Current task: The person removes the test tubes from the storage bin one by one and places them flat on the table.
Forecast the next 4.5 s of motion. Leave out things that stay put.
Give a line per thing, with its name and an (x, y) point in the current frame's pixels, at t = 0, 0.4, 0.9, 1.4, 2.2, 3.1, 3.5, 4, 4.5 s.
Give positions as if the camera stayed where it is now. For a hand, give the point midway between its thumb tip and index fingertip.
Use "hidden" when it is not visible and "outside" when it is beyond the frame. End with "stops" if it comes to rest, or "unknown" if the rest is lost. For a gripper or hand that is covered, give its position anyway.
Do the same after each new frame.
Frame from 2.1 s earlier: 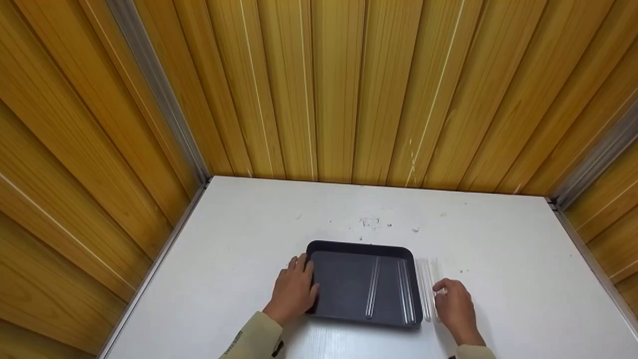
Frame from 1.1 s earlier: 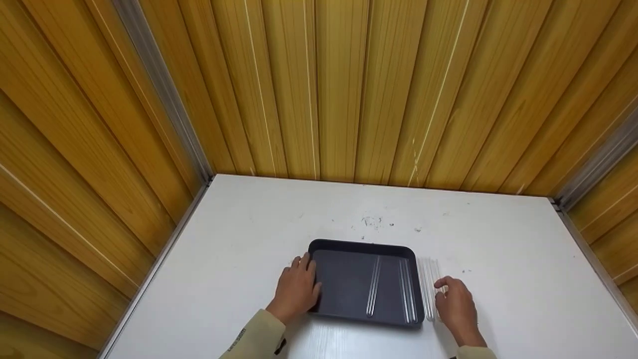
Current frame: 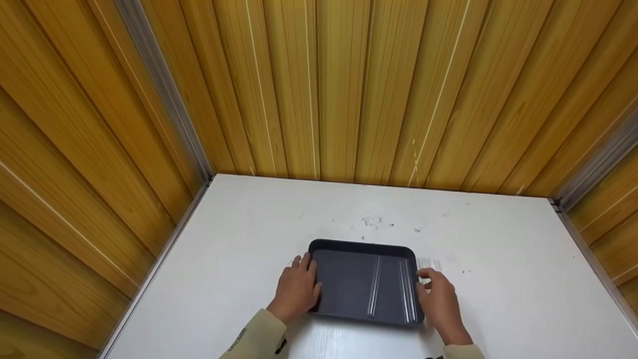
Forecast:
clear glass test tube: (375, 285) (375, 285) (375, 285) (375, 285) (375, 285) (381, 283) (383, 283) (386, 281) (395, 281)
right hand: (424, 282) (418, 278) (406, 278) (395, 280) (380, 281) (386, 281) (387, 281) (391, 279) (400, 277)

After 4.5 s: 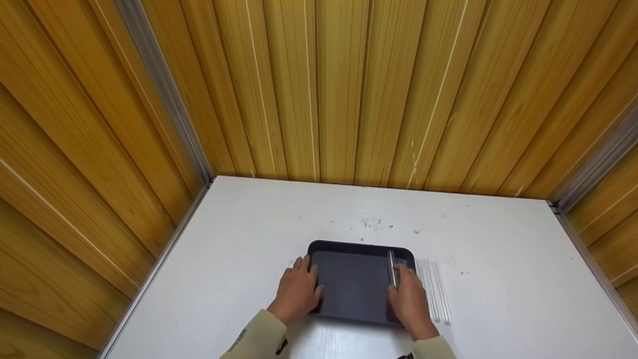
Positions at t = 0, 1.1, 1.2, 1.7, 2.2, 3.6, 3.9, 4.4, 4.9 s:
clear glass test tube: (394, 281) (412, 282) (414, 282) (422, 284) (433, 287) (447, 294) stops
right hand: (399, 278) (419, 278) (421, 279) (430, 281) (439, 284) (455, 291) (456, 291) (453, 287) (446, 284)

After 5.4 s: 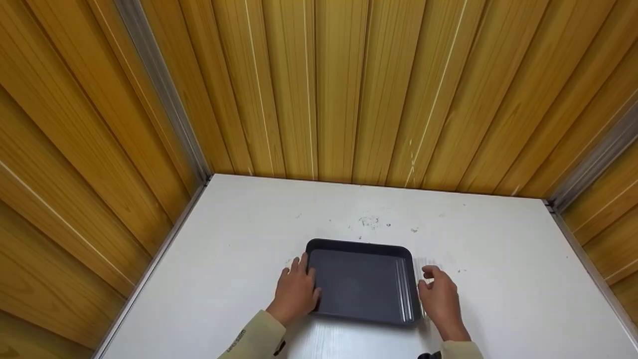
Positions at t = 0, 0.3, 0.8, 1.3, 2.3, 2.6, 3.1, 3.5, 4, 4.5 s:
clear glass test tube: (403, 289) (403, 289) (403, 289) (403, 289) (391, 289) (389, 287) (393, 285) (400, 282) (407, 283) (418, 284)
right hand: (428, 278) (422, 277) (411, 277) (402, 281) (393, 290) (390, 293) (393, 290) (401, 287) (408, 288) (420, 286)

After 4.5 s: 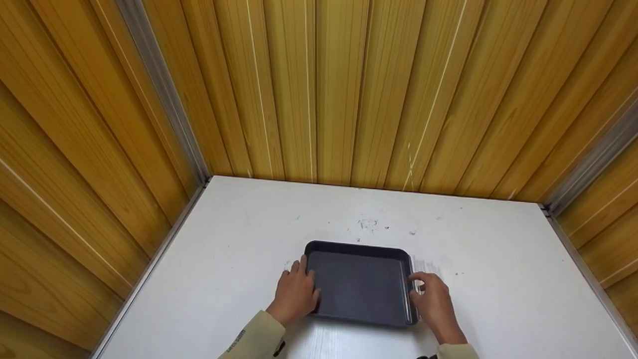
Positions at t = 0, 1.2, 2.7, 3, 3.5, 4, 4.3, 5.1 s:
clear glass test tube: (416, 286) (435, 291) (449, 296) (450, 295) (450, 295) hidden hidden hidden
right hand: (417, 288) (436, 292) (452, 293) (453, 291) (452, 289) (446, 283) (438, 282) (416, 276)

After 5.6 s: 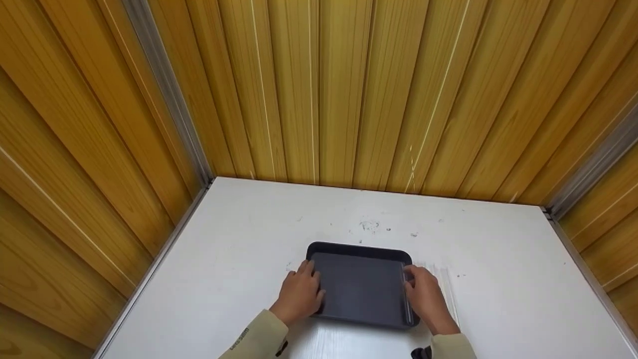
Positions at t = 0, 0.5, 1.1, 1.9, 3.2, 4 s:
right hand: (410, 279) (401, 283) (399, 287) (395, 288) (397, 291) (409, 284)

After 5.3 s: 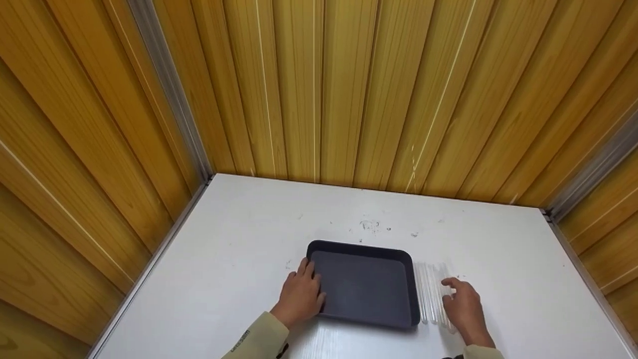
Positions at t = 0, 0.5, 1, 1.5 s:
clear glass test tube: (449, 293) (462, 298) stops
right hand: (450, 292) (466, 295) (468, 303) (461, 298)

